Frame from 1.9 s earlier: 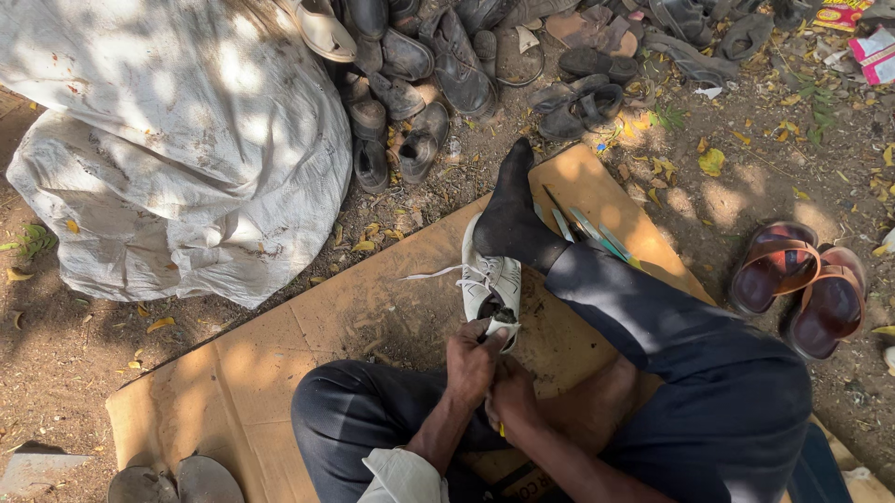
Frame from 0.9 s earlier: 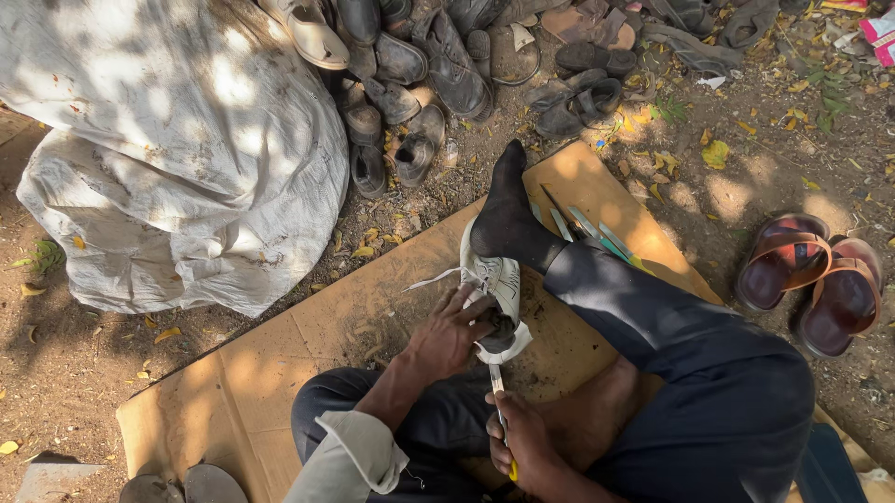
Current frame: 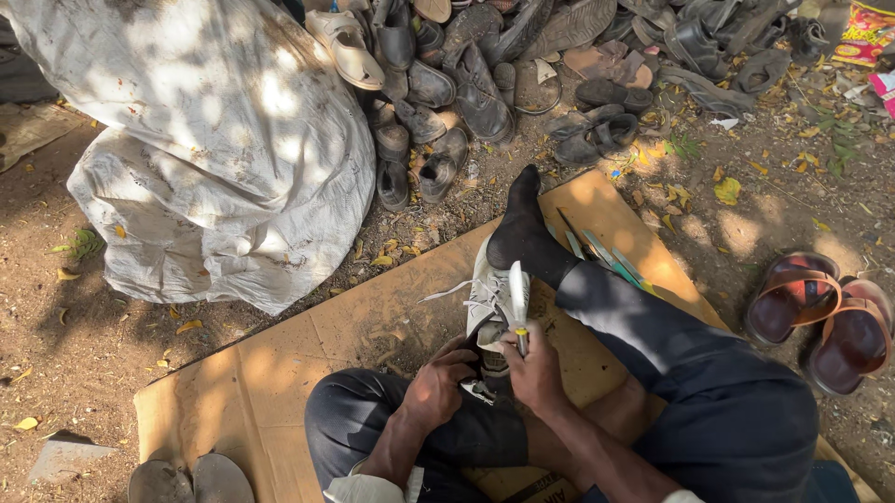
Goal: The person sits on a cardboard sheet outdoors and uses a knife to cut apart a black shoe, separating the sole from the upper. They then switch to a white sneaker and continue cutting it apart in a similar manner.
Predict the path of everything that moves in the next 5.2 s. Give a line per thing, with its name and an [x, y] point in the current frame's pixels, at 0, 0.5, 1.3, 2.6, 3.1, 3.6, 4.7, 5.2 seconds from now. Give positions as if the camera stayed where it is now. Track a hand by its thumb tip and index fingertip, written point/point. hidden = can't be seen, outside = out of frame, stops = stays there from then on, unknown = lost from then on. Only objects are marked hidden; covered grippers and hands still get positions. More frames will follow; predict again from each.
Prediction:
white sneaker (upper): [492, 305] [497, 308] [510, 307] [433, 284] [433, 291] [440, 289] [464, 312] [465, 304]
yellow-handled knife: [519, 307] [557, 321] [628, 347] [509, 310] [491, 346] [534, 356] [493, 322] [492, 373]
left hand: [451, 384]/[473, 374] [462, 382]/[482, 367] [534, 381]/[534, 372] [486, 281]/[482, 278] [457, 278]/[448, 266] [492, 306]/[493, 299] [480, 293]/[474, 296] [483, 313]/[460, 304]
right hand: [496, 348]/[506, 336] [418, 398]/[422, 385] [610, 367]/[609, 360] [510, 332]/[508, 336] [486, 353]/[490, 354] [536, 374]/[533, 375] [495, 333]/[498, 350] [495, 380]/[492, 384]

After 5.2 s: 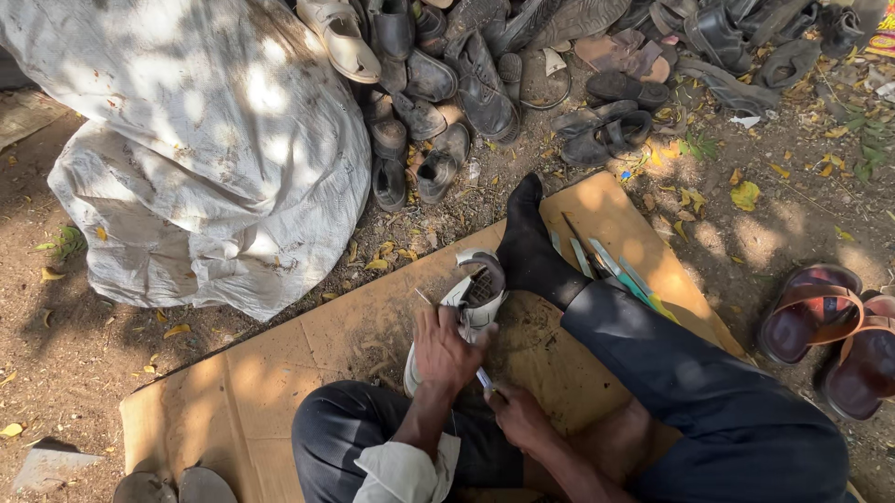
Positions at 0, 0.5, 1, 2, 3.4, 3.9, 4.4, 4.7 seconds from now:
white sneaker (upper): [459, 314] [480, 317] [482, 306] [478, 316] [469, 317] [459, 315] [435, 308] [425, 307]
white sneaker sole: hidden hidden hidden [503, 339] [500, 337] [498, 338] [479, 332] [479, 332]
yellow-handled knife: [487, 384] [510, 337] [509, 362] [545, 421] [517, 432] [494, 435] [477, 423] [466, 408]
left hand: [478, 325]/[454, 314] [507, 329]/[493, 346] [497, 335]/[490, 350] [487, 330]/[490, 337] [470, 333]/[472, 339] [456, 329]/[458, 333] [430, 323]/[431, 326] [420, 331]/[398, 294]
right hand: [489, 392]/[486, 395] [513, 343]/[518, 351] [515, 381]/[521, 393] [548, 427]/[540, 420] [513, 429]/[507, 441] [496, 421]/[483, 435] [480, 434]/[472, 451] [474, 425]/[485, 436]

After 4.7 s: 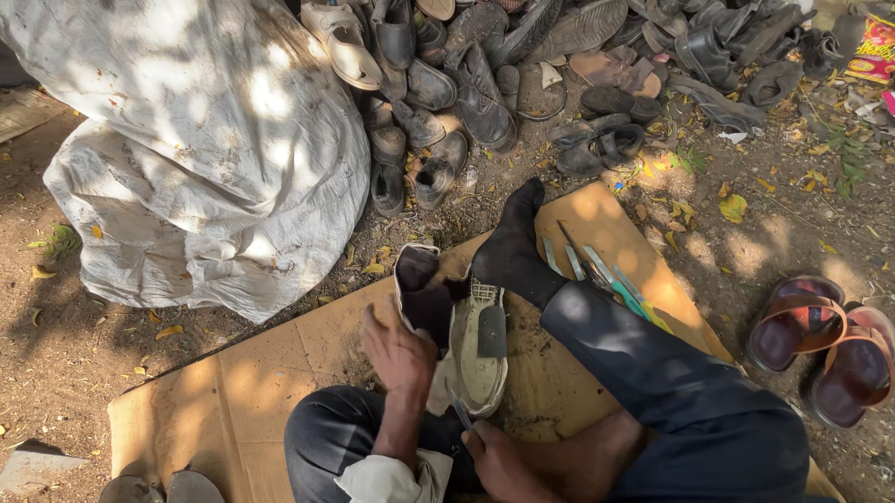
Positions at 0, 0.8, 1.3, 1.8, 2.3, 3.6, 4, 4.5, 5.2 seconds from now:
white sneaker (upper): [425, 314] [420, 336] [418, 335] [410, 338] [401, 349] [371, 392] [363, 428] [369, 457] outside
yellow-handled knife: [464, 416] [464, 279] [464, 289] [478, 342] [495, 359] [466, 377] [479, 386] [481, 393] [561, 400]
left hand: [420, 339]/[398, 302] [453, 290]/[445, 292] [450, 294]/[442, 292] [432, 289]/[427, 293] [466, 320]/[442, 277] [436, 401]/[429, 388] [445, 448]/[442, 434] [452, 476]/[450, 456] outside
right hand: [472, 434]/[483, 444] [474, 298]/[468, 275] [480, 326]/[475, 306] [482, 358]/[471, 334] [504, 371]/[501, 351] [480, 396]/[465, 360] [491, 403]/[473, 375] [501, 409]/[480, 384] [579, 432]/[564, 399]

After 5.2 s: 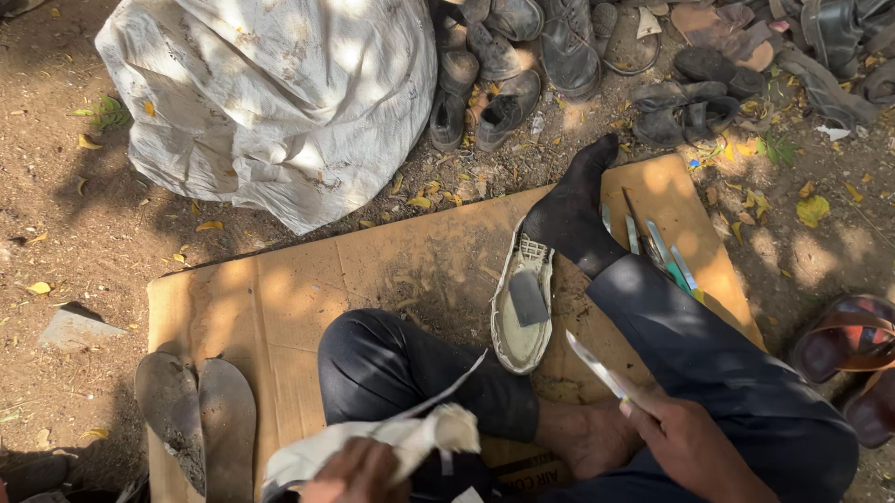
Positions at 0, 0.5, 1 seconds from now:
white sneaker (upper): [371, 450] [88, 429] [88, 429]
yellow-handled knife: [606, 376] [580, 335] [592, 330]
left hand: [396, 453]/[379, 453] [458, 350]/[421, 321] [488, 308]/[486, 323]
right hand: [619, 411]/[609, 376] [585, 361]/[589, 332] [596, 361]/[602, 335]

